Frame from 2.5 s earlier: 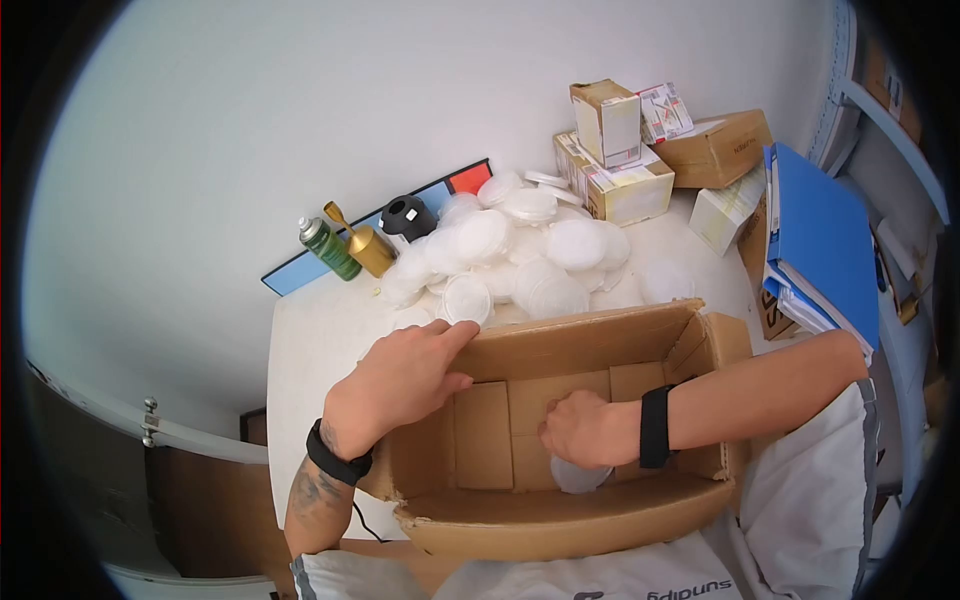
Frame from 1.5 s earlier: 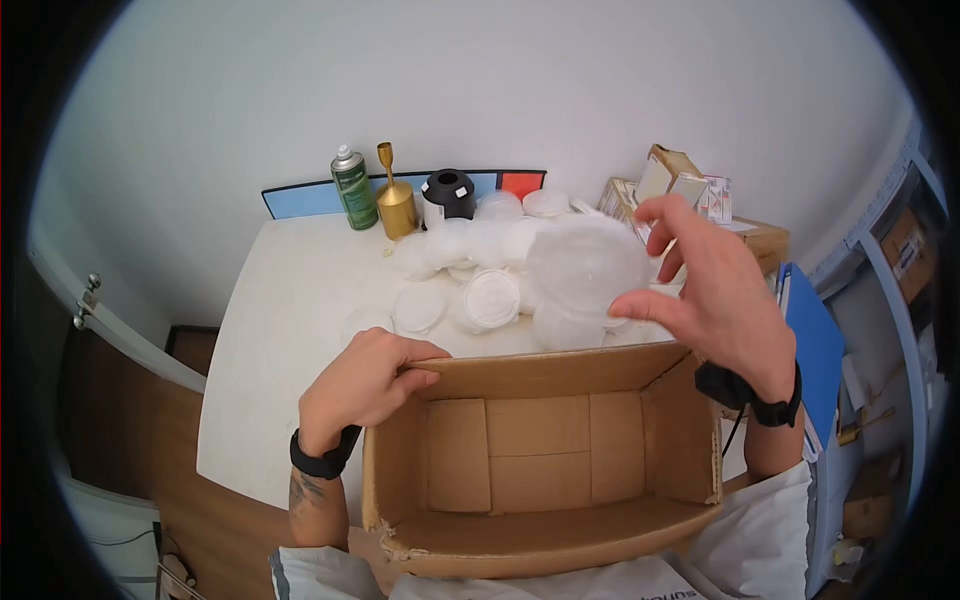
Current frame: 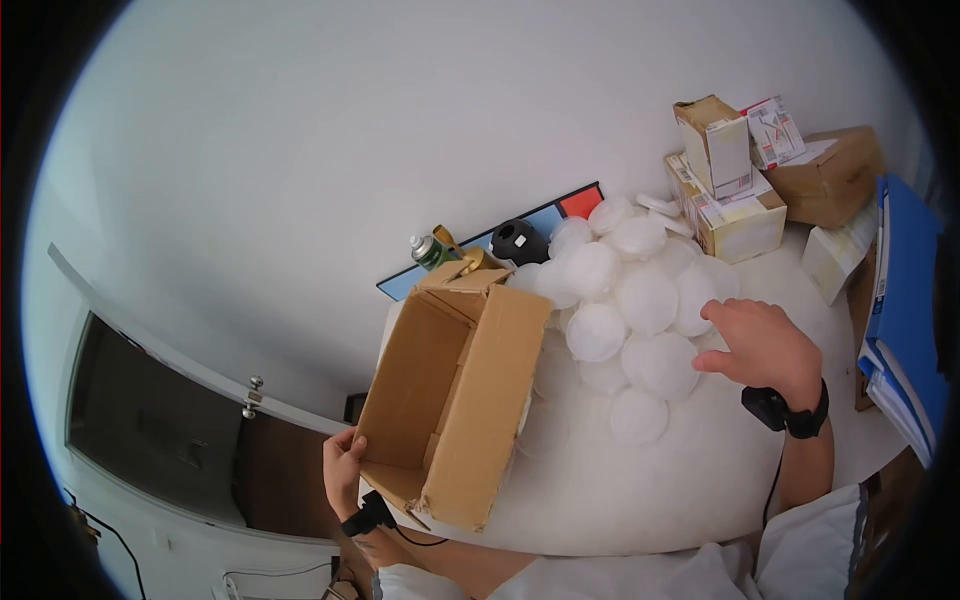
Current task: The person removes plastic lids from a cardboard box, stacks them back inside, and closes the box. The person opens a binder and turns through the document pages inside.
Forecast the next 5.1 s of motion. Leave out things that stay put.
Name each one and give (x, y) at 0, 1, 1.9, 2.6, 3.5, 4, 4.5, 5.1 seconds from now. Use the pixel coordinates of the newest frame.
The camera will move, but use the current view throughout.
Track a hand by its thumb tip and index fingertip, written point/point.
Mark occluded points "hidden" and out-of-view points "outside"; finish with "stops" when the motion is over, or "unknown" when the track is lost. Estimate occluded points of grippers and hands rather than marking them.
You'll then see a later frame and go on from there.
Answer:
open cardboard box: (447, 393) (429, 414) (434, 439) stops
stack of plastic lids: hidden hidden (704, 364) (626, 339) (585, 340) (355, 405) (393, 474) (396, 469)
left hand: (364, 437)/(369, 428) (352, 455)/(357, 447) (567, 473)/(546, 432) (577, 354)/(578, 339) (608, 370)/(580, 329) (618, 371)/(620, 365) (574, 383)/(574, 376) (579, 407)/(579, 400)
right hand: (702, 360)/(722, 329) (682, 389)/(700, 352) (707, 347)/(707, 334) (659, 308)/(655, 303) (613, 311)/(601, 298) (364, 378)/(368, 354) (391, 444)/(396, 421) (406, 474)/(423, 437)

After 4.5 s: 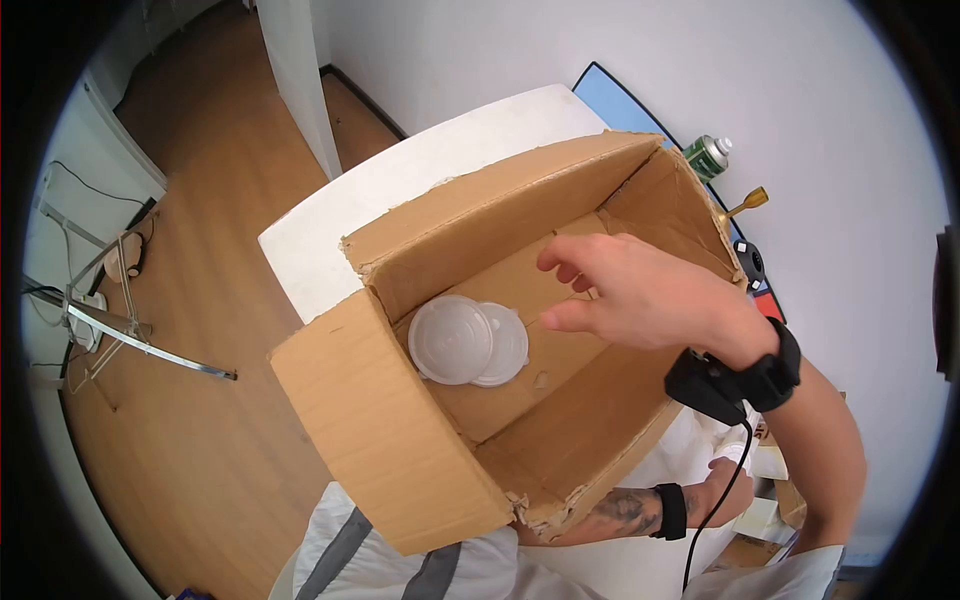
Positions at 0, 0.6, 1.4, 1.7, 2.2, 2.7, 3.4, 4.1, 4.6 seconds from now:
stack of plastic lids: (462, 340) (467, 333) (458, 332) (459, 332) (468, 339) (469, 334) (469, 338) (488, 333) (507, 350)
left hand: (689, 439)/(693, 435) (662, 452)/(666, 446) (628, 440)/(633, 433) (618, 442)/(624, 435) (617, 441)/(623, 432) (605, 446)/(610, 437) (599, 447)/(604, 436) (591, 441)/(598, 428) (592, 436)/(597, 422)
right hand: (553, 322)/(563, 276) (464, 346)/(519, 303) (479, 336)/(516, 333) (462, 332)/(498, 339) (466, 345)/(504, 328) (478, 346)/(506, 324) (491, 358)/(522, 362) (501, 339)/(535, 320) (530, 343)/(540, 331)

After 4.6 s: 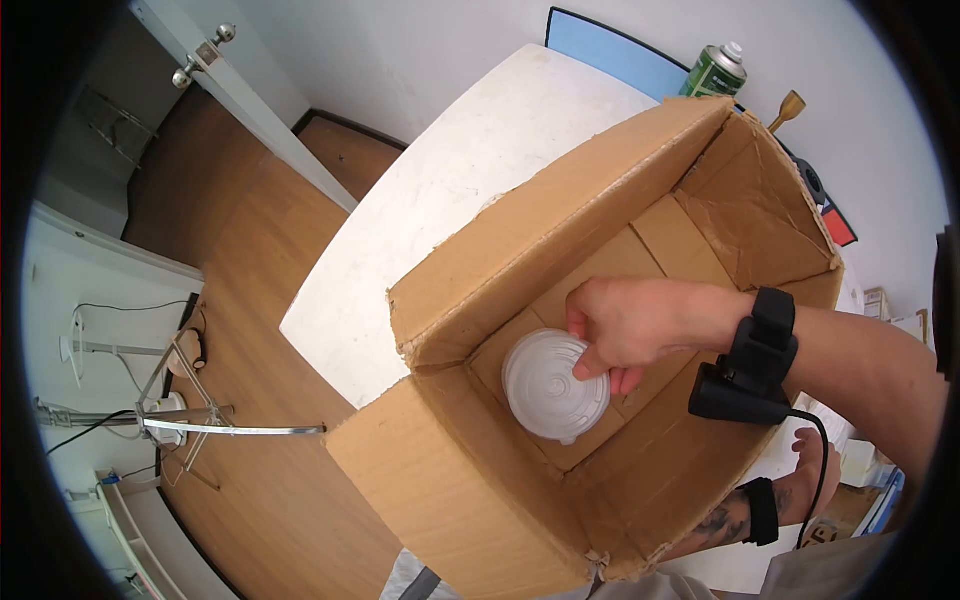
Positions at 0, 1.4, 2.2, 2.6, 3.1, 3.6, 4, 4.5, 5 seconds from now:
stack of plastic lids: (555, 385) (519, 366) (531, 361) stops
stack of plastic lids: hidden hidden hidden (798, 438) (798, 458) (821, 443) (830, 448) (841, 450) (869, 380)
left hand: (677, 425)/(681, 407) (663, 408)/(666, 386) (813, 417)/(817, 411) (772, 428)/(788, 388) (797, 459)/(817, 430) (834, 445)/(835, 424) (852, 436)/(849, 424) (867, 415)/(859, 410) (840, 419)/(835, 410)
right hand: (579, 372)/(590, 348) (531, 359)/(564, 361) unknown

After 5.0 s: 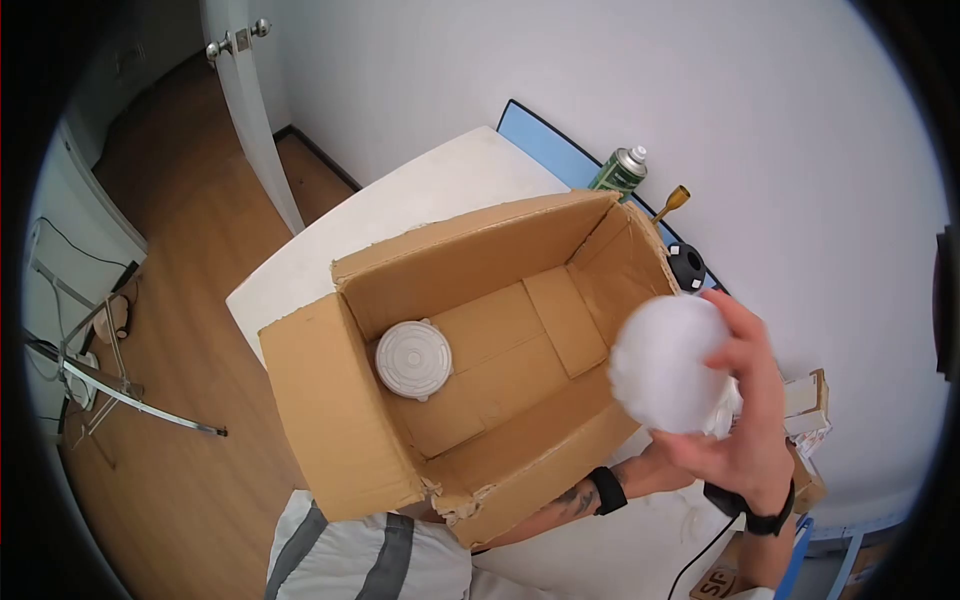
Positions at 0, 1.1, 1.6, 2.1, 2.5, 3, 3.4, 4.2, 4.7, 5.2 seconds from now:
stack of plastic lids: (670, 364) (484, 334) stops
stack of plastic lids: hidden hidden hidden hidden hidden (702, 409) (705, 403) (741, 431) (735, 416) (743, 437)
left hand: (708, 456)/(703, 449) (672, 474)/(678, 470) (660, 423)/(662, 412) (698, 401)/(681, 367) (691, 421)/(682, 413) (685, 415)/(704, 378) (702, 406)/(713, 370) (729, 448)/(748, 403) (734, 403)/(734, 381) (722, 404)/(730, 415)
right hand: (663, 425)/(708, 359) (550, 390)/(546, 381) (742, 361)/(756, 350) (687, 443)/(718, 402) (682, 472)/(718, 436) (654, 478)/(695, 439) (741, 474)/(772, 447) (757, 421)/(758, 404) (795, 424)/(790, 404) (782, 441)/(779, 405)

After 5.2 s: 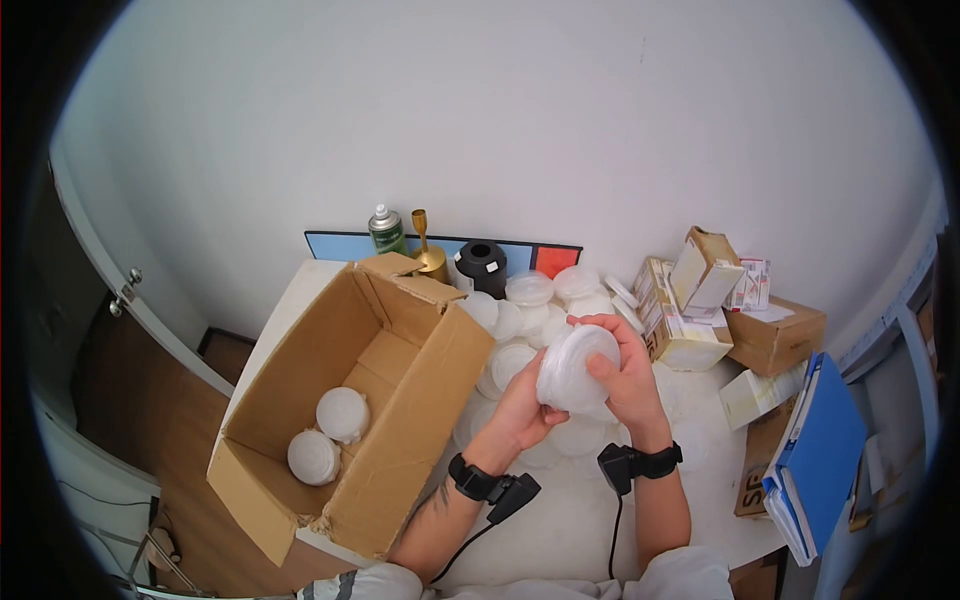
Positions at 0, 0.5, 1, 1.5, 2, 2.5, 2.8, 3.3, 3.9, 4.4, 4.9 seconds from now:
open cardboard box: (353, 405) (353, 405) (353, 405) (353, 405) (381, 427) (390, 433) stops
stack of plastic lids: (578, 369) (583, 351) (574, 346) (337, 460) (296, 428) (402, 444) (421, 441) (424, 434) (463, 409) (446, 397) (455, 394)
left hand: (546, 352)/(568, 355) (524, 323)/(577, 325) (550, 344)/(555, 332) (287, 455)/(283, 419) (239, 379)/(284, 393) (377, 415)/(359, 358) (420, 466)/(390, 398) (445, 487)/(396, 375) (466, 439)/(438, 343) (451, 405)/(445, 364) (447, 431)/(445, 388)
right hand: (593, 352)/(586, 317) (595, 337)/(604, 309) (581, 362)/(613, 306) (496, 445)/(495, 389) (417, 529)/(409, 491) (410, 496)/(426, 374) (422, 488)/(442, 369) (425, 499)/(441, 377) (464, 476)/(482, 339) (583, 349)/(595, 280) (588, 390)/(596, 361)

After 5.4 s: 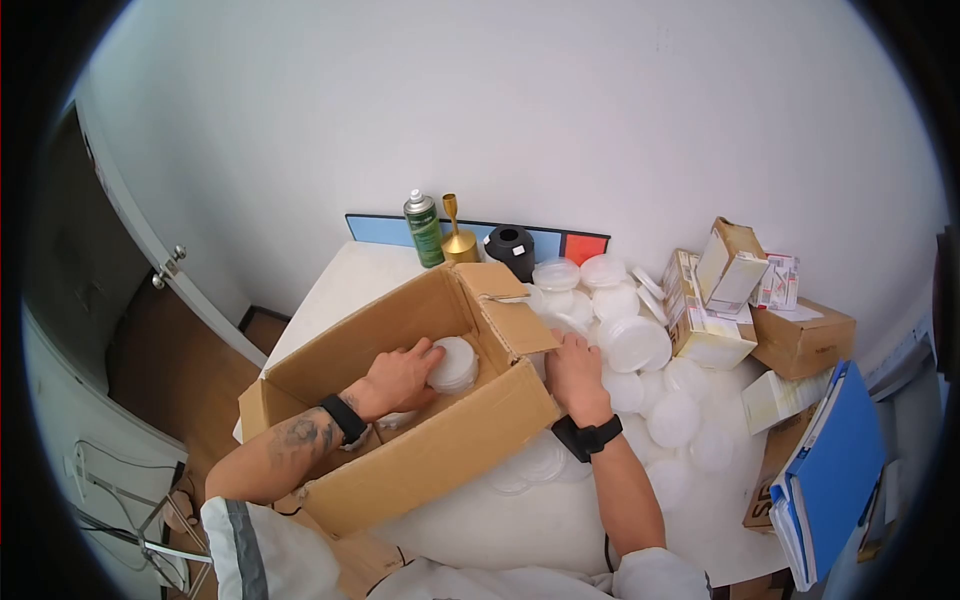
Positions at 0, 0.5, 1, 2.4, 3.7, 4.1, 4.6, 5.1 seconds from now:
stack of plastic lids: (561, 333) (660, 328) (627, 319) (443, 408) (437, 413) stops
stack of plastic lids: hidden hidden hidden (614, 390) (404, 333) (356, 440) (384, 434) (376, 432)
left hand: (431, 392)/(437, 354) (443, 395)/(439, 360) (458, 362)/(452, 327) (447, 406)/(417, 400) (378, 348)/(391, 305) (353, 424)/(381, 424) (374, 437)/(402, 429) (379, 437)/(386, 423)
right hand: (542, 374)/(556, 338) (633, 357)/(670, 293) (603, 354)/(640, 275) (606, 407)/(628, 373) (439, 424)/(451, 342) (564, 353)/(606, 285) (584, 366)/(605, 316) (637, 370)/(657, 335)

